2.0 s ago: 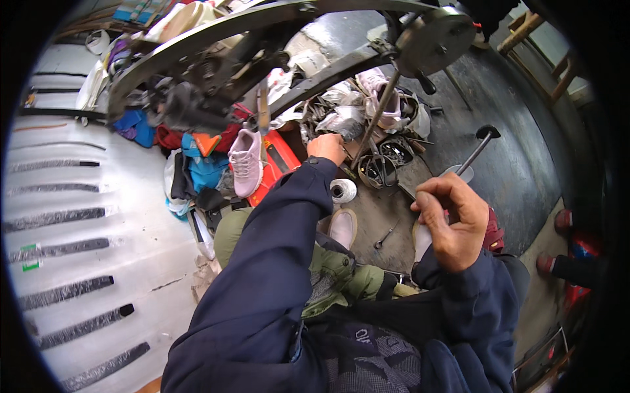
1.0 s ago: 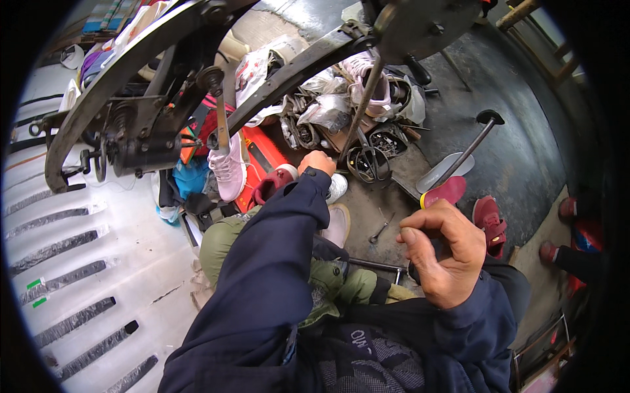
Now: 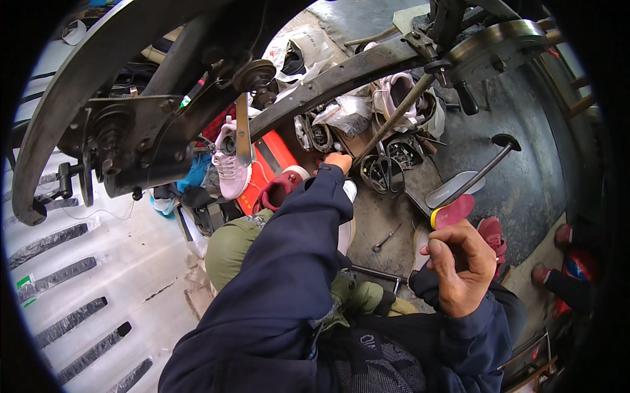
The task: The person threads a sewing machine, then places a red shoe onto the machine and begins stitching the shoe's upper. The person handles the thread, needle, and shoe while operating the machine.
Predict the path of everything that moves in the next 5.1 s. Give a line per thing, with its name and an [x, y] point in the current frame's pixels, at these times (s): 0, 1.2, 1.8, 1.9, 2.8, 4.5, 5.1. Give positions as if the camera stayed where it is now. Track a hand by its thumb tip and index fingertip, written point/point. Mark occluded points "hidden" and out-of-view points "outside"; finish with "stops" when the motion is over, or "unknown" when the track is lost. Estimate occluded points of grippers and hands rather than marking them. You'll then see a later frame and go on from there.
small bobbin of black thread: hidden hidden hidden hidden [418, 228] [412, 239] [414, 245]
left hand: [342, 158]/[338, 158] [343, 155]/[328, 151] [343, 157]/[331, 153] [343, 155]/[330, 152] [324, 150]/[321, 148] [394, 237]/[402, 223] [396, 240]/[402, 229]
right hand: [432, 245]/[433, 238] [426, 234]/[426, 232] [422, 232]/[424, 226] [422, 232]/[424, 226] [424, 234]/[426, 229] [429, 224]/[423, 219] [431, 227]/[425, 220]

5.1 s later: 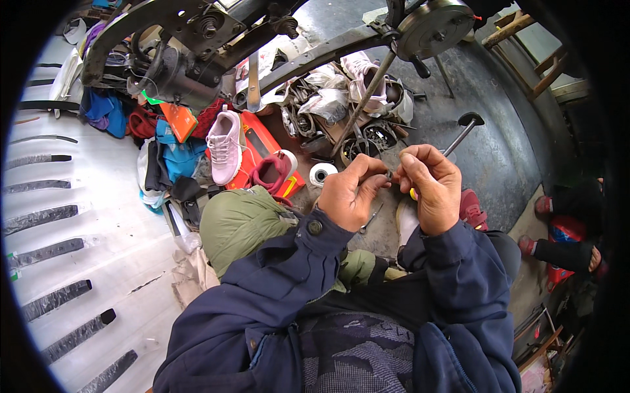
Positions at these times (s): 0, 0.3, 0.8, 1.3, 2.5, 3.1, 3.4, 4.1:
small metal bobbin case: [388, 176] [391, 176] [390, 180] [367, 161] [370, 165] [372, 167] [376, 172] [375, 174]
small bobbin of black thread: [396, 175] [398, 174] [398, 177] [387, 169] [384, 169] [379, 169] [378, 171] hidden
left hand: [380, 178]/[384, 168] [385, 182]/[391, 165] [383, 187]/[386, 169] [350, 160]/[374, 162] [359, 164]/[372, 164] [363, 167]/[374, 164] [372, 172]/[378, 165] [364, 167]/[372, 164]
right hand: [407, 155]/[402, 154] [409, 154]/[403, 154] [409, 155]/[402, 155] [397, 169]/[394, 167] [391, 168]/[387, 168] [385, 171]/[387, 168] [386, 174]/[387, 169] [384, 178]/[384, 171]

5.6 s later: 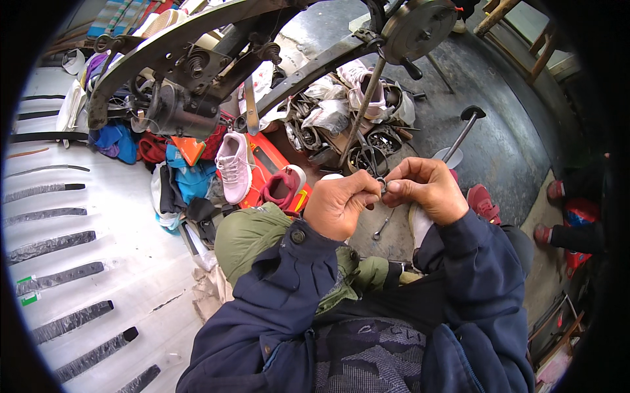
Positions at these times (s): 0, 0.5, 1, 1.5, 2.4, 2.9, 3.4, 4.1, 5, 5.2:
small metal bobbin case: [382, 186] [382, 186] [382, 187] [386, 184] [389, 183] [389, 182] [386, 183] [379, 187] [364, 169] [364, 168]
left hand: [373, 194]/[376, 195] [376, 198]/[377, 199] [378, 200]/[379, 202] [367, 190]/[371, 191] [373, 194]/[375, 196] [368, 192]/[373, 194] [348, 173]/[361, 181] [381, 193]/[377, 197] [354, 166]/[362, 174] [348, 166]/[360, 171]
right hand: [389, 185]/[388, 182] [389, 186]/[389, 182] [388, 188]/[389, 182] [392, 185]/[392, 178] [396, 182]/[394, 173] [396, 181]/[390, 167] [391, 186]/[381, 173] [387, 200]/[375, 168] [401, 173]/[388, 154] [393, 181]/[377, 167]

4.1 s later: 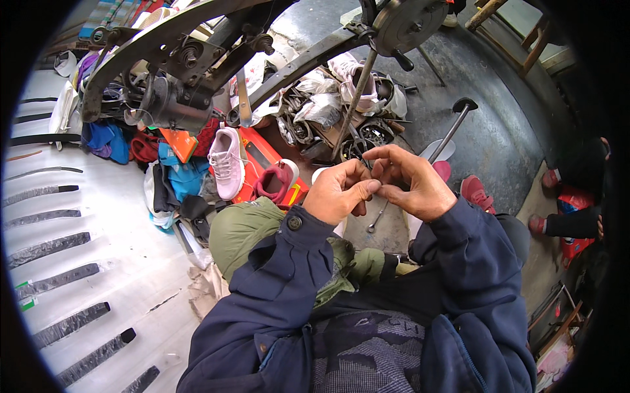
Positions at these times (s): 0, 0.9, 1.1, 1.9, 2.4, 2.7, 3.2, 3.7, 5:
small metal bobbin case: [373, 177] [357, 160] [358, 159] [362, 161] [364, 163] stops
left hand: [375, 183]/[371, 188] [347, 157]/[356, 164] [342, 157]/[353, 162] [352, 160]/[355, 164] [351, 160]/[354, 165] [351, 159]/[354, 165] [352, 160]/[356, 165] [352, 160]/[356, 165] [354, 160]/[359, 169]
right hand: [381, 190]/[368, 158] [394, 163]/[381, 144] [386, 171]/[370, 157] [375, 168]/[374, 152] [371, 174]/[374, 153] stops

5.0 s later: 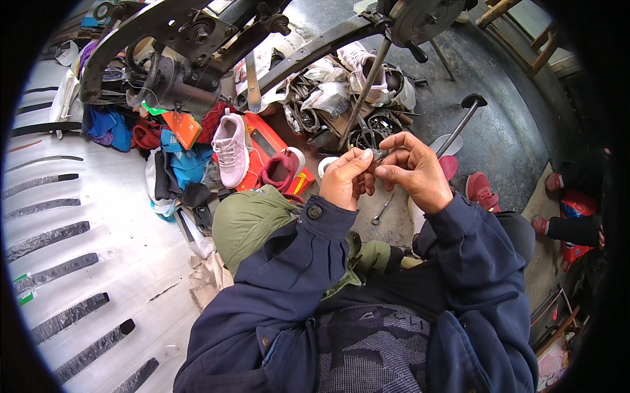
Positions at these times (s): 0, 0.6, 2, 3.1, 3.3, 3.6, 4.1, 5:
small metal bobbin case: [378, 155] [378, 157] [275, 134] [315, 138] [324, 137] [335, 140] [333, 131] [265, 107]
left hand: [365, 149]/[369, 159] [370, 151]/[373, 162] [277, 139]/[281, 116] [312, 141]/[315, 132] [321, 139]/[323, 131] [331, 141]/[332, 133] [329, 134]/[329, 122] [262, 110]/[267, 114]
right hand: [379, 168]/[382, 148] [382, 164]/[384, 154] [469, 30]/[464, 33] [425, 55]/[439, 57] [408, 57]/[421, 61] outside/[456, 15] [385, 68]/[384, 80] [269, 93]/[276, 89]

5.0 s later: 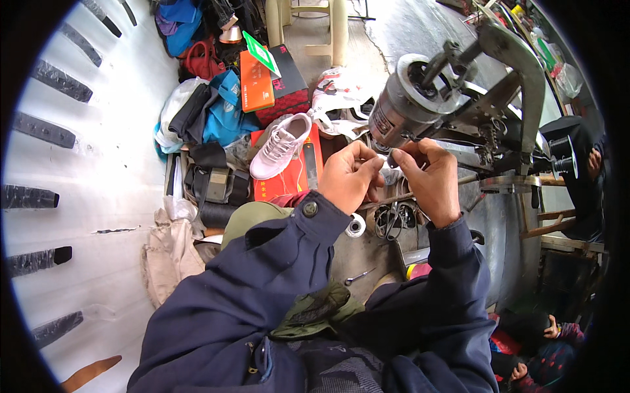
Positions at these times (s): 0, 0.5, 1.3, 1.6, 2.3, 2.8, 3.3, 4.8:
left hand: [381, 159]/[378, 164] [384, 157]/[381, 162] [380, 155]/[379, 159] [381, 155]/[379, 160] [381, 158]/[379, 165] [385, 160]/[390, 167] [389, 160]/[394, 163] [378, 225]/[363, 221]
right hand: [398, 153]/[401, 153] [404, 165]/[411, 147] [400, 157]/[399, 146] [399, 165]/[394, 151] [386, 166]/[393, 153] [411, 155]/[416, 143] [404, 142]/[406, 158] [419, 212]/[437, 231]

